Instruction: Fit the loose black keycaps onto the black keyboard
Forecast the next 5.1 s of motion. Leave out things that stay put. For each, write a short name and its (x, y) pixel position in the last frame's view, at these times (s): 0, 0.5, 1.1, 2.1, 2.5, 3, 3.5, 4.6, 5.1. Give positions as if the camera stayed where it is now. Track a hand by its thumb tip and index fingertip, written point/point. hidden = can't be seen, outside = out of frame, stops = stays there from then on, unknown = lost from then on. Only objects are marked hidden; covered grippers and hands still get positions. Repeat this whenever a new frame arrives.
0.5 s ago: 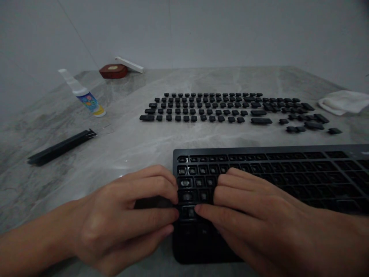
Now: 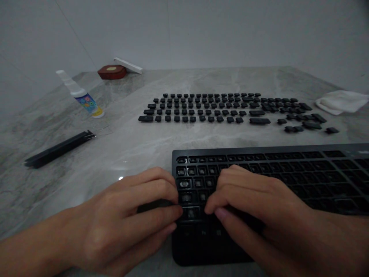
thin metal stabilizer wire: (191, 207) (197, 206) (199, 207) (197, 209) (192, 208) (192, 209) hidden (193, 221) (190, 190)
left hand: (165, 215)/(185, 221) (173, 220)/(192, 216) (170, 212)/(186, 217) (176, 210)/(189, 216) (174, 213)/(185, 221) (169, 215)/(187, 226) (173, 212)/(184, 224) (175, 215)/(185, 224) (178, 190)/(181, 199)
right hand: (228, 209)/(214, 225) (227, 195)/(215, 212) (226, 196)/(214, 211) (218, 206)/(206, 217) (205, 210)/(199, 215) (216, 223)/(212, 228) (216, 224)/(204, 227) (210, 227)/(204, 223) (201, 189)/(198, 195)

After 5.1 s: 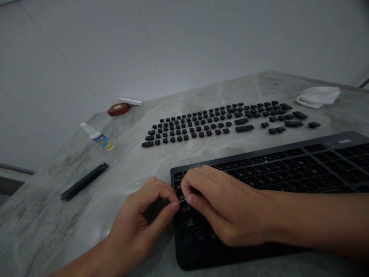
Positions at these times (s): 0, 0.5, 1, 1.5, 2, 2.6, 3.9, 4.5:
thin metal stabilizer wire: (182, 201) (180, 204) (180, 203) (185, 210) (188, 219) stops
left hand: (175, 203)/(178, 210) (178, 205)/(179, 212) (180, 206)/(177, 212) (179, 209)/(182, 219) (177, 213)/(184, 223) (175, 213)/(185, 224) (177, 217)/(188, 227) (174, 215)/(184, 224)
right hand: (192, 199)/(190, 205) (190, 207)/(193, 213) (190, 210)/(196, 214) (189, 205)/(194, 208) (196, 215)/(196, 222) (199, 215)/(205, 222) (205, 229)/(214, 233) (206, 226)/(208, 227)

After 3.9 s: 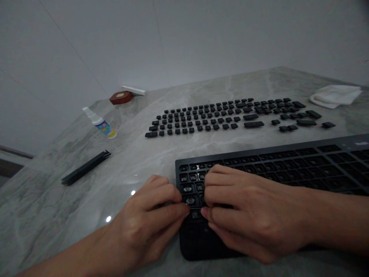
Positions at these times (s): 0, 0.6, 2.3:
right hand: (211, 222)/(219, 226) (213, 219)/(214, 220) (212, 219)/(214, 221)

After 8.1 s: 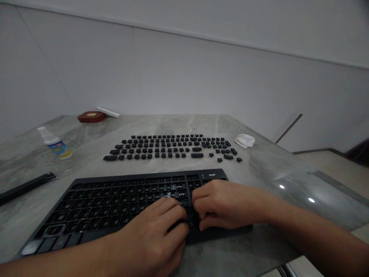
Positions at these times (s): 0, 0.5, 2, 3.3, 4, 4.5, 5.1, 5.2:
left hand: (184, 237)/(188, 242) (183, 235)/(188, 242) (184, 238)/(196, 238) stops
right hand: (199, 233)/(209, 224) (201, 236)/(208, 226) (208, 225)/(209, 228) (200, 231)/(203, 229) (204, 222)/(204, 231) (206, 232)/(204, 226) (202, 234)/(202, 228) (203, 226)/(203, 227)

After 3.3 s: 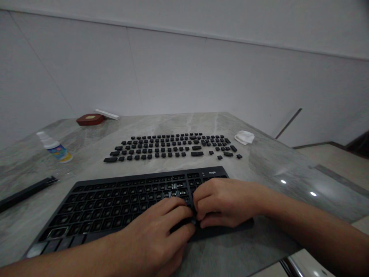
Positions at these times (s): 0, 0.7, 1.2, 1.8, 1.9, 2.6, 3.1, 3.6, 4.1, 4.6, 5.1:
left hand: (183, 238)/(200, 233) (183, 238)/(200, 233) (184, 238)/(198, 235) (184, 238)/(198, 233) (184, 239)/(199, 234) (184, 238)/(199, 233) (184, 237)/(203, 222) (187, 238)/(207, 227) (185, 237)/(207, 226) (183, 238)/(207, 228) (182, 239)/(205, 230)
right hand: (200, 228)/(204, 226) (204, 220)/(205, 228) (207, 229)/(205, 224) (203, 231)/(203, 225) (204, 224)/(204, 224) (205, 225)/(210, 230) (206, 226)/(213, 226) (209, 232)/(220, 232) (211, 234)/(221, 233) (225, 152)/(226, 155) (223, 159)/(219, 160)

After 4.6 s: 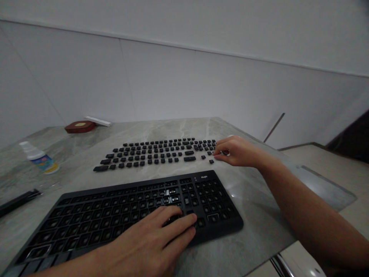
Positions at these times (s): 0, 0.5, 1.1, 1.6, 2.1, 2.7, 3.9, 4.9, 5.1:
black keyboard: (135, 219) (135, 219) (135, 219) (135, 219) (135, 219) (135, 219) (135, 219) (118, 219) (118, 220)
small black keycap: (212, 162) (212, 162) (200, 214) (200, 223) (199, 224) (202, 226) (202, 223) hidden hidden
left hand: (175, 246)/(198, 232) (174, 246)/(197, 235) (176, 245)/(198, 231) (179, 247)/(200, 233) (178, 246)/(198, 231) (178, 249)/(202, 234) (183, 252)/(197, 233) (164, 241)/(181, 233) (164, 238)/(181, 236)
right hand: (215, 156)/(216, 159) (215, 163)/(211, 164) (204, 217)/(207, 221) (206, 227)/(212, 229) (205, 227)/(212, 229) (206, 231)/(213, 232) (216, 181)/(240, 187) (203, 216)/(203, 224) (201, 227)/(207, 232)

